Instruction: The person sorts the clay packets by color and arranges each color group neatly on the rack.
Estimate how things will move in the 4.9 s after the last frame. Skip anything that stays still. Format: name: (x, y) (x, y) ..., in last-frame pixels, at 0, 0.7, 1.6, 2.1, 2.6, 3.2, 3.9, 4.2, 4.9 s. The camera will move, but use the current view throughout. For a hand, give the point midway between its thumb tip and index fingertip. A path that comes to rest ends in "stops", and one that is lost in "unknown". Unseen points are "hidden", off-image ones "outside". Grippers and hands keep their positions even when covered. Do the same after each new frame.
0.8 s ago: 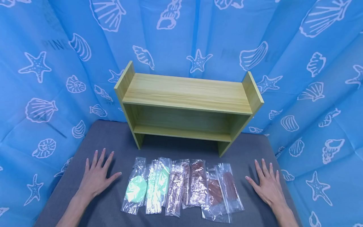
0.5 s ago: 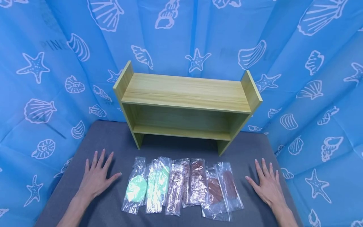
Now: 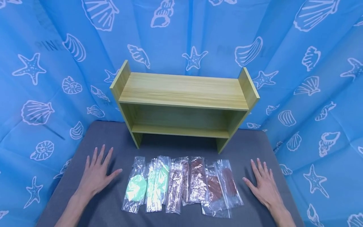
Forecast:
brown clay packet: (229, 183) (229, 183) (229, 183) (228, 182) (227, 183) (226, 182) (224, 180) (223, 175) (217, 168)
left hand: (120, 159) (125, 143) (121, 115) (117, 100) (118, 91) (119, 82) (122, 74) stops
right hand: (251, 169) (241, 171) (235, 171) (231, 174) (230, 174) (228, 174) (227, 175) (226, 170) (222, 161)

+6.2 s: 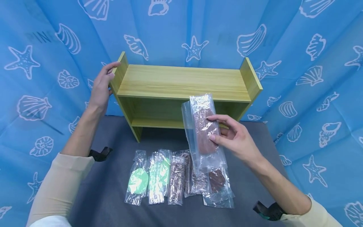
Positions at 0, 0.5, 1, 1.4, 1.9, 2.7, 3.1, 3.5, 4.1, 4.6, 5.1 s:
brown clay packet: (204, 132) (202, 108) (192, 87) (180, 80) (168, 75) (153, 75) (143, 75) (140, 76) (134, 77) stops
right hand: (213, 129) (210, 105) (200, 86) (187, 78) (175, 71) (158, 70) (149, 71) (144, 70) (140, 71) (140, 71) (149, 71)

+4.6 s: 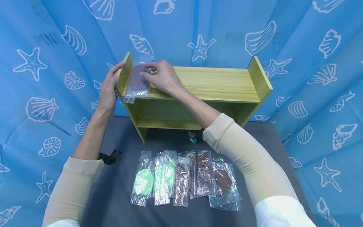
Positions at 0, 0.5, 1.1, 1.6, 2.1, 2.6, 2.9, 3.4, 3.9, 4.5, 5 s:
right hand: (145, 71) (154, 71) (171, 80) (181, 96) (196, 109) (208, 125) (212, 135) (215, 150) (220, 160) (219, 168) (214, 171)

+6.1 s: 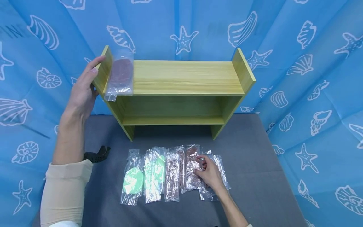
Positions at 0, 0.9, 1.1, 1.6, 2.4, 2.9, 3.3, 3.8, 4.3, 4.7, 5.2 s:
brown clay packet: (193, 167) (195, 165) (196, 163) (199, 158) (201, 147) (201, 143) (202, 136) (204, 125) (198, 112) (203, 92) (191, 78)
right hand: (199, 164) (202, 162) (203, 161) (206, 157) (212, 146) (212, 143) (214, 137) (220, 121) (219, 108) (220, 89) (204, 74)

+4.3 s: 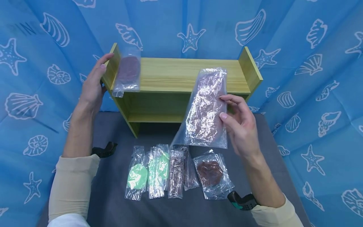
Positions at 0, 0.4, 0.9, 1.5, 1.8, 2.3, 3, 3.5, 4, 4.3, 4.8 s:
brown clay packet: (205, 109) (210, 89) (198, 76) (183, 67) (175, 66) (163, 65) (154, 68) (153, 69) stops
right hand: (225, 106) (226, 88) (211, 72) (194, 62) (185, 60) (171, 58) (161, 60) (161, 62) (163, 63) (168, 64) (188, 70)

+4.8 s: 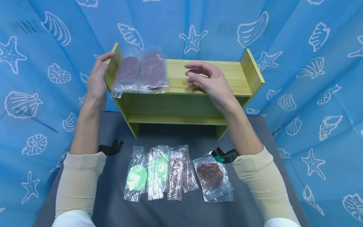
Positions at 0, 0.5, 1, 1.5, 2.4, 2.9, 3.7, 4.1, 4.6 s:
right hand: (190, 71) (207, 86) (221, 111) (228, 134) (226, 164) (230, 168) (224, 171) (220, 173) (219, 173)

